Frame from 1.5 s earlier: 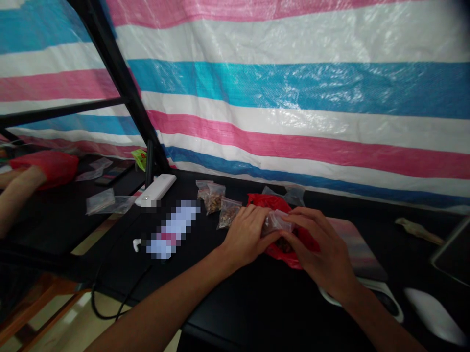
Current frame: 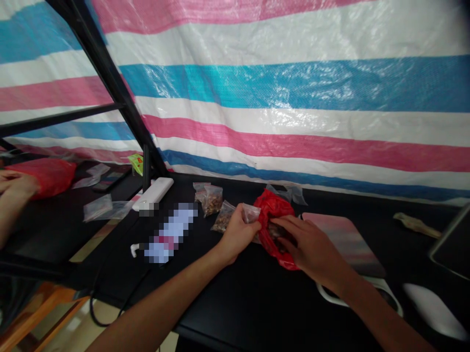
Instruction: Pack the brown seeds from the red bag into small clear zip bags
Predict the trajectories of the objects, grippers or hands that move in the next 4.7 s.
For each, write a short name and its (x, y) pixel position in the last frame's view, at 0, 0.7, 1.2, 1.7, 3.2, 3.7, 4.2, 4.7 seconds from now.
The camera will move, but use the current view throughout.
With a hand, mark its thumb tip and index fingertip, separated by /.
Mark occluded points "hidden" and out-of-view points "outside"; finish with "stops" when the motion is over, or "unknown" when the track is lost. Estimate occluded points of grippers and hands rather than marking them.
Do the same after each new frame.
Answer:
small clear zip bag of seeds: (251, 217) (261, 224) (264, 226) (252, 215) (250, 215) (260, 218) (263, 231) (264, 231)
small clear plastic scoop cup: (275, 230) (276, 221) (276, 221) (281, 225) (275, 235) (277, 218) (272, 231) (268, 231)
left hand: (261, 226)/(256, 213) (262, 233)/(268, 217) (273, 232)/(273, 216) (255, 220)/(254, 214) (264, 228)/(259, 213) (254, 226)/(260, 212) (265, 236)/(267, 225) (277, 238)/(269, 226)
right hand: (283, 236)/(271, 223) (282, 228)/(274, 214) (291, 230)/(275, 214) (289, 229)/(278, 218) (280, 234)/(276, 226) (282, 227)/(280, 215) (274, 237)/(265, 224) (281, 237)/(261, 222)

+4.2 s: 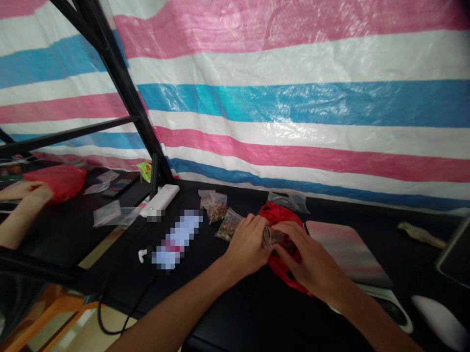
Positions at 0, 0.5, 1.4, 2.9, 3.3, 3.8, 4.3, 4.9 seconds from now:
small clear zip bag of seeds: (267, 238) (268, 238) (266, 226) (340, 244) (340, 244) (340, 244) (328, 230) (304, 234)
small clear plastic scoop cup: (276, 237) (273, 236) (284, 221) (270, 230) stops
left hand: (270, 242)/(271, 232) (282, 245)/(273, 233) (274, 229)/(271, 222) (262, 220)/(270, 224) (264, 224)/(271, 229) (263, 224)/(269, 230) stops
right hand: (279, 243)/(270, 230) (286, 244)/(266, 228) (286, 232)/(285, 219) (349, 204)/(335, 208) (356, 205)/(358, 224) (340, 216)/(347, 223) (315, 234)/(313, 213) (296, 238)/(288, 218)

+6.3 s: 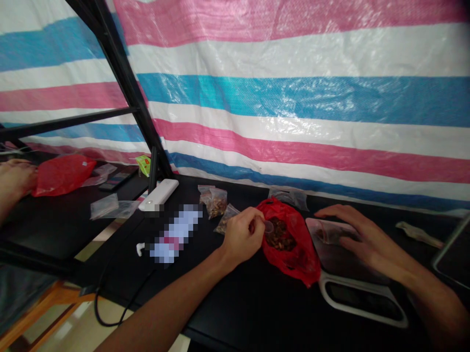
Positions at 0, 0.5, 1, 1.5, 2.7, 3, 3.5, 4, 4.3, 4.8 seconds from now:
small clear zip bag of seeds: (336, 236) (336, 236) (335, 233) (305, 221) (258, 218) (258, 219) (270, 227) (265, 222) (265, 233) (331, 219)
small clear plastic scoop cup: (269, 227) (269, 227) (269, 227) (269, 227) (285, 227) (279, 229) (285, 218) (292, 212) (277, 224) (276, 227)
left hand: (258, 219)/(264, 224) (258, 220)/(265, 225) (260, 220)/(267, 228) (283, 237)/(276, 210) (264, 216)/(260, 212) (269, 221)/(261, 213) (273, 233)/(277, 225) (272, 224)/(270, 213) (274, 237)/(272, 221) (267, 226)/(260, 206)
right hand: (341, 237)/(318, 216) (347, 245)/(316, 216) (344, 242)/(315, 217) (303, 225)/(307, 199) (298, 235)/(280, 221) (289, 237)/(271, 224) (295, 227)/(290, 209) (296, 226)/(291, 207) (276, 250)/(275, 219) (337, 224)/(331, 215)

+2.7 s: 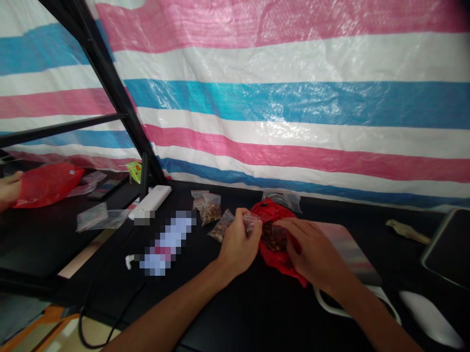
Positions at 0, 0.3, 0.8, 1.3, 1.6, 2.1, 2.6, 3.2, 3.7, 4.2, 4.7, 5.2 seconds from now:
small clear zip bag of seeds: (251, 224) (251, 225) (263, 233) (258, 228) (256, 241) (322, 222) (333, 242) (333, 242) (333, 242) (304, 229) (269, 237) (267, 241)
small clear plastic scoop cup: (278, 232) (273, 234) (277, 223) (283, 217) (269, 230) (268, 234) (268, 234) hidden hidden hidden hidden hidden
red plastic bag of seeds: (278, 241) (278, 241) (278, 241) (278, 241) (278, 241) (278, 241) (278, 241) (275, 242) (275, 244) (265, 242) stops
left hand: (257, 221)/(253, 217) (262, 226)/(254, 218) (266, 239)/(270, 230) (265, 230)/(263, 218) (266, 244)/(263, 228) (258, 234)/(252, 213) (248, 220)/(252, 219) (262, 231)/(265, 227) (256, 226)/(263, 227) (278, 243)/(276, 227) (267, 228)/(271, 231) (278, 243)/(270, 237)
right hand: (292, 239)/(273, 225) (283, 241)/(264, 229) (288, 232)/(282, 214) (289, 230)/(283, 212) (270, 257)/(268, 224) (328, 227)/(323, 218) (352, 229)/(334, 207) (344, 226)/(329, 210) (339, 244)/(317, 213) (293, 230)/(298, 203) (282, 236)/(286, 211) (282, 237)/(284, 215)

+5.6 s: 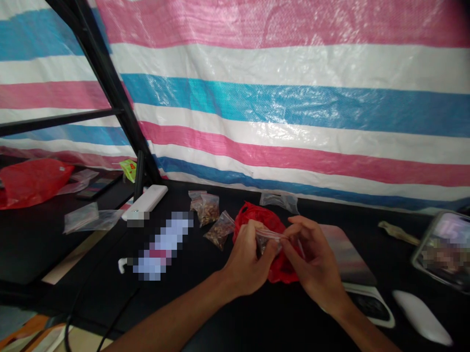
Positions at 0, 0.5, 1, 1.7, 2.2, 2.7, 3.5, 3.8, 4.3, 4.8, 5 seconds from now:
left hand: (275, 241)/(268, 237) (272, 241)/(269, 238) (268, 236)/(269, 237) (265, 234)/(268, 237) (269, 237)/(271, 237) (270, 236)/(272, 238) (270, 235)/(271, 236) (269, 234)/(272, 237) (275, 238)/(277, 239) (269, 232)/(273, 237) (269, 232)/(271, 239)

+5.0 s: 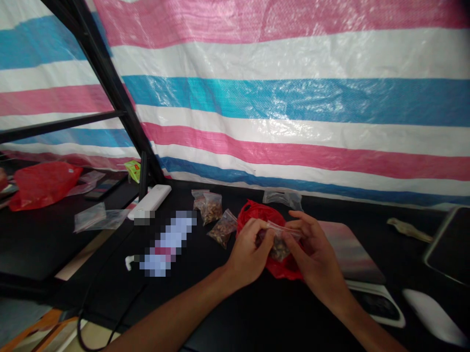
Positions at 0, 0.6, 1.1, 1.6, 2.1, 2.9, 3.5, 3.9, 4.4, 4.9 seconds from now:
small clear zip bag of seeds: (279, 242) (280, 241) (280, 242) (281, 243) (281, 244) (227, 194) (228, 202) (228, 205) stops
empty clear zip bag: hidden hidden hidden hidden hidden hidden hidden (288, 200) (266, 220) (243, 209)
left hand: (273, 230)/(275, 237) (272, 230)/(276, 237) (277, 235)/(278, 235) (275, 234)/(278, 234) (278, 237)/(281, 236) (223, 191)/(224, 191) (220, 204)/(226, 198) (245, 221)/(254, 222) (265, 219)/(264, 208) (240, 210)/(242, 201)
right hand: (285, 232)/(289, 215) (286, 232)/(291, 212) (288, 231)/(292, 213) (286, 233)/(289, 216) (285, 234)/(288, 219) (301, 223)/(300, 210) (327, 208)/(319, 203) (301, 204)/(295, 198) (281, 235)/(273, 227) (273, 248)/(262, 237)

